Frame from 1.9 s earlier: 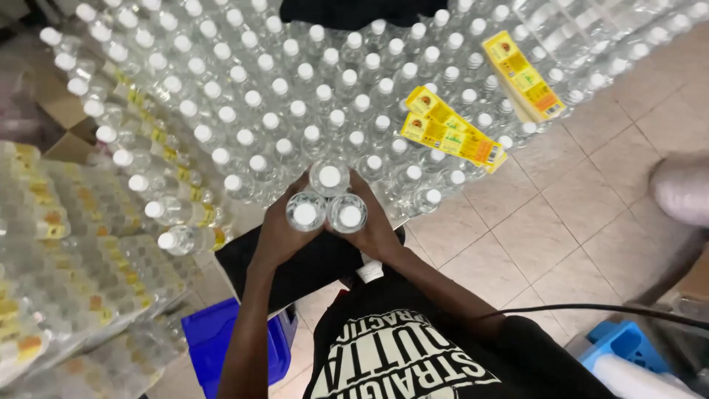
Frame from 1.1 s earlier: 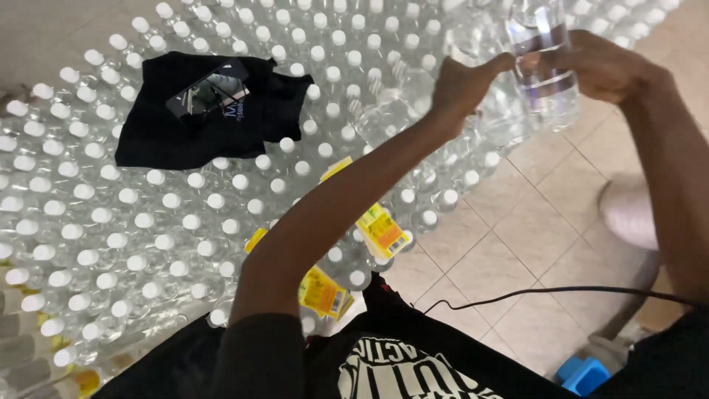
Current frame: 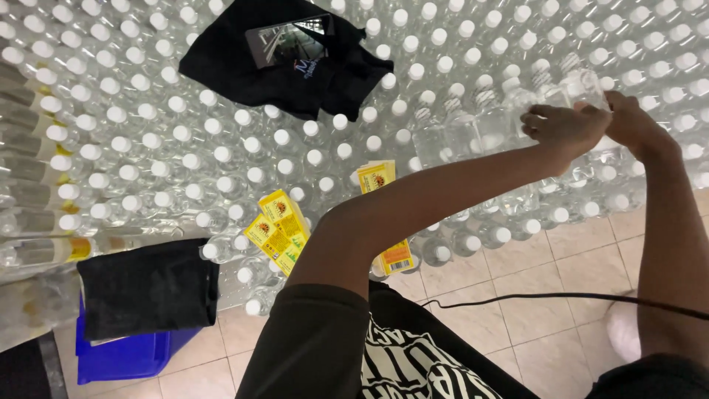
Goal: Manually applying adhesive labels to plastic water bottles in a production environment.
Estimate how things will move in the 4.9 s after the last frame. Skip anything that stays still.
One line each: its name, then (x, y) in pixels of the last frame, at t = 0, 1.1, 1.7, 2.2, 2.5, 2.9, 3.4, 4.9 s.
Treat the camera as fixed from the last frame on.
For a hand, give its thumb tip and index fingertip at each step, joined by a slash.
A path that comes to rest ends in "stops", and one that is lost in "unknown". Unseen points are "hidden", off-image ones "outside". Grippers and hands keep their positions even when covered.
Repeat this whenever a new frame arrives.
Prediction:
bunch of three clear water bottles: (563, 116) hidden hidden hidden (400, 129) (400, 129) hidden hidden
clear water bottle with white cap: hidden hidden hidden hidden (58, 59) outside outside (178, 273)
left hand: (595, 107)/(526, 110) (224, 283)/(218, 257) (130, 283)/(127, 266) (20, 76)/(11, 76) (55, 48)/(61, 35) outside outside (160, 308)/(149, 273)
right hand: (578, 111)/(593, 108) (333, 377)/(332, 341) (180, 287)/(181, 261) (180, 288)/(179, 257) (182, 292)/(185, 271) (184, 292)/(188, 276) (88, 307)/(106, 258) (197, 309)/(218, 263)

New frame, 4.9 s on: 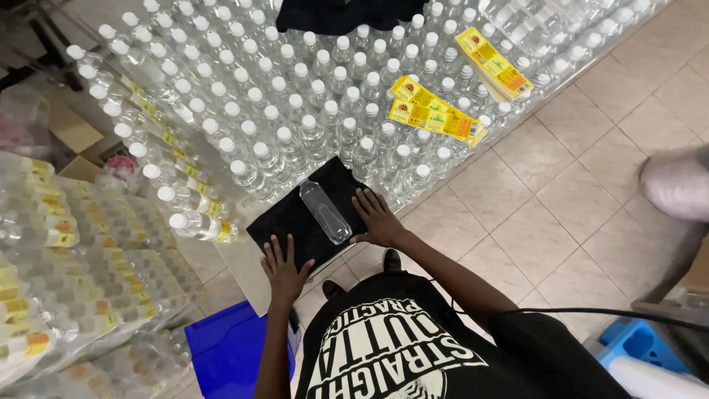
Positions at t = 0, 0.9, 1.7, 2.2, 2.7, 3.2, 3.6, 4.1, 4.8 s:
yellow adhesive label: (433, 121) (433, 121) (433, 121) (425, 111) (390, 141) (341, 202) (336, 200) (355, 206) (361, 213)
left hand: (315, 258)/(290, 235) (313, 256)/(290, 234) (295, 246)/(297, 241) (311, 230)/(319, 236) (343, 199)/(337, 183) (299, 206)/(301, 195) (310, 213)/(307, 204) (339, 212)/(336, 200) (337, 217)/(347, 200)
right hand: (348, 244)/(351, 198) (366, 221)/(366, 224) (428, 151)/(429, 146) (444, 128)/(442, 123) (424, 140)/(419, 137) (369, 187)/(361, 184) (357, 200)/(353, 179) (345, 218)/(344, 193) (363, 194)/(362, 191)

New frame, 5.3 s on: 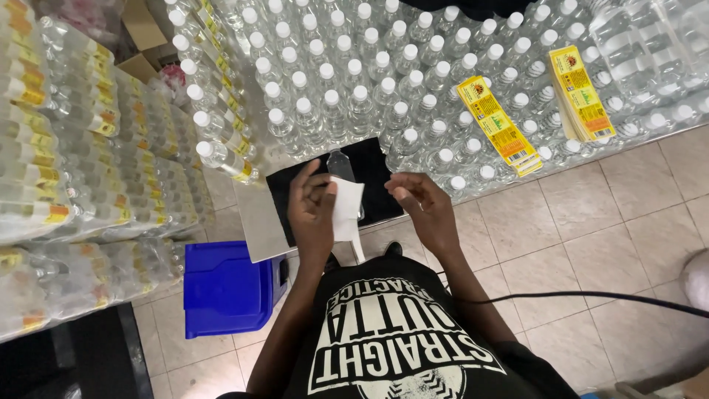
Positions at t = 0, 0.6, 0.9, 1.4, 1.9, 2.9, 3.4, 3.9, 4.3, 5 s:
yellow adhesive label: (347, 208) (370, 194) (364, 201) (373, 228) (363, 233) (358, 208) (351, 207) (365, 203) (364, 196) (342, 173)
white label backing strip: hidden hidden hidden hidden (353, 226) (270, 228) (272, 234) (262, 221) (293, 218) (283, 225)
left hand: (328, 186)/(309, 161) (309, 199)/(324, 192) (361, 227)/(355, 196) (354, 214)/(371, 203) (345, 213)/(358, 205) (234, 242)/(238, 238) (248, 247)/(232, 241) (252, 223)/(246, 218) (265, 224)/(262, 221) (345, 206)/(326, 185)
right hand: (395, 190)/(391, 177) (397, 191)/(396, 187) (367, 210)/(369, 204) (369, 223)/(367, 216) (366, 222)/(361, 214) (393, 206)/(385, 195) (388, 208)/(382, 198) (400, 205)/(394, 193) (394, 198)/(387, 186) (340, 211)/(335, 187)

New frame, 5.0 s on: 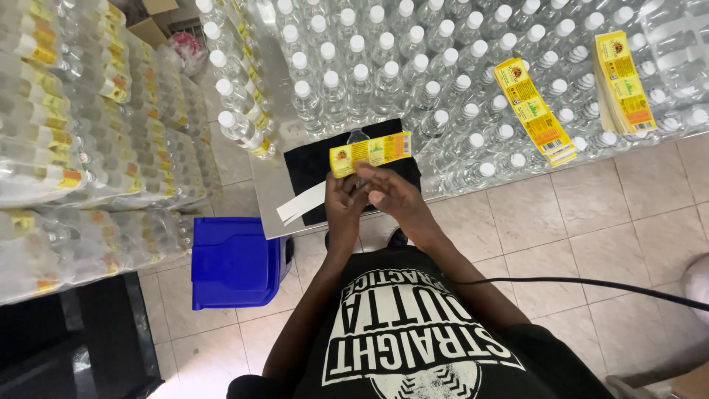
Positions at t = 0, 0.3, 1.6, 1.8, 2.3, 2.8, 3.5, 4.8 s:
clear water bottle with white cap: (360, 150) (360, 150) (360, 150) (360, 150) (365, 166) (362, 158) (337, 172) (456, 160)
yellow adhesive label: (371, 153) (363, 167) (367, 183) (367, 184) (370, 183) (364, 177) (373, 170) (407, 158)
left hand: (369, 188)/(350, 165) (350, 176)/(342, 168) (356, 186)/(350, 190) (356, 186)/(350, 191) (363, 186)/(357, 192) (353, 185)/(337, 185) (330, 148)/(301, 146) (425, 220)/(415, 187)
right hand: (369, 192)/(363, 167) (380, 195)/(374, 184) (383, 173)/(385, 177) (382, 174)/(385, 177) (378, 177)/(384, 179) (372, 186)/(383, 169) (384, 198)/(392, 169) (439, 163)/(456, 150)

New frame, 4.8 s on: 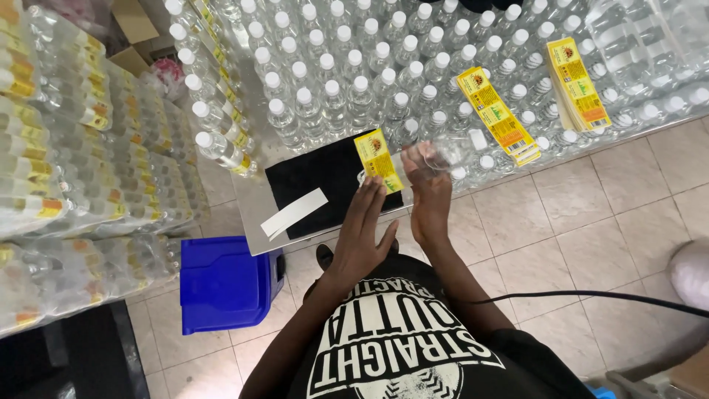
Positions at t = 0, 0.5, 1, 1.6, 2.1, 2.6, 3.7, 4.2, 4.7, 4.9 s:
clear water bottle with white cap: (423, 158) (366, 202) (272, 235) (234, 184) (238, 173) stops
yellow adhesive label: (378, 161) (344, 210) (284, 249) (254, 192) (256, 181) stops
white label backing strip: (294, 213) (294, 213) (290, 205) (335, 216) (540, 46) (526, 53) stops
clear water bottle with white cap: (285, 125) (285, 125) (285, 125) (285, 125) (285, 125) (285, 125) (322, 183) (335, 178) (322, 175) (322, 175)
left hand: (399, 219)/(385, 187) (362, 212)/(343, 186) (296, 246)/(281, 225) (263, 185)/(228, 175) (270, 184)/(225, 189) (327, 176)/(300, 163) (325, 174)/(313, 183) (338, 177)/(313, 176) (317, 196)/(308, 188) (311, 199)/(306, 187)
right hand: (407, 162)/(422, 149) (338, 222)/(353, 180) (289, 235)/(273, 206) (351, 216)/(348, 211) (549, 69)/(555, 58) (511, 97)/(517, 80) (494, 162)/(477, 145) (508, 157)/(505, 142) (521, 141)/(519, 140) (542, 136)/(542, 135)

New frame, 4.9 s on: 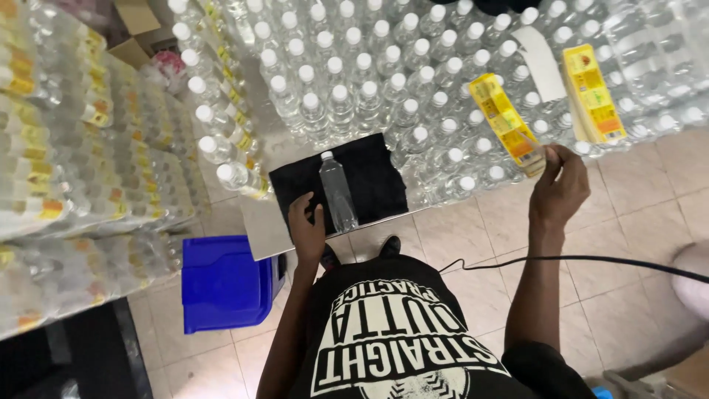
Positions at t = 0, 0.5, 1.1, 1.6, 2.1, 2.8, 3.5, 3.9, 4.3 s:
yellow adhesive label: (505, 120) (457, 148) (372, 180) (363, 187) (378, 205) (328, 212) (372, 190) (381, 199) (418, 197)
left hand: (317, 206)/(312, 193) (403, 177)/(410, 162) (332, 170)/(316, 157) (344, 192)/(342, 177) (363, 196)/(367, 185) (314, 184)/(303, 162) (349, 215)/(359, 188) (379, 201)/(391, 187) (375, 173)/(388, 169)
right hand: (555, 150)/(555, 149) (518, 167)/(521, 158) (424, 198)/(424, 190) (348, 199)/(357, 172) (365, 194)/(368, 181) (377, 205)/(373, 195) (378, 196)/(379, 191) (386, 206)/(380, 205) (442, 194)/(431, 184)

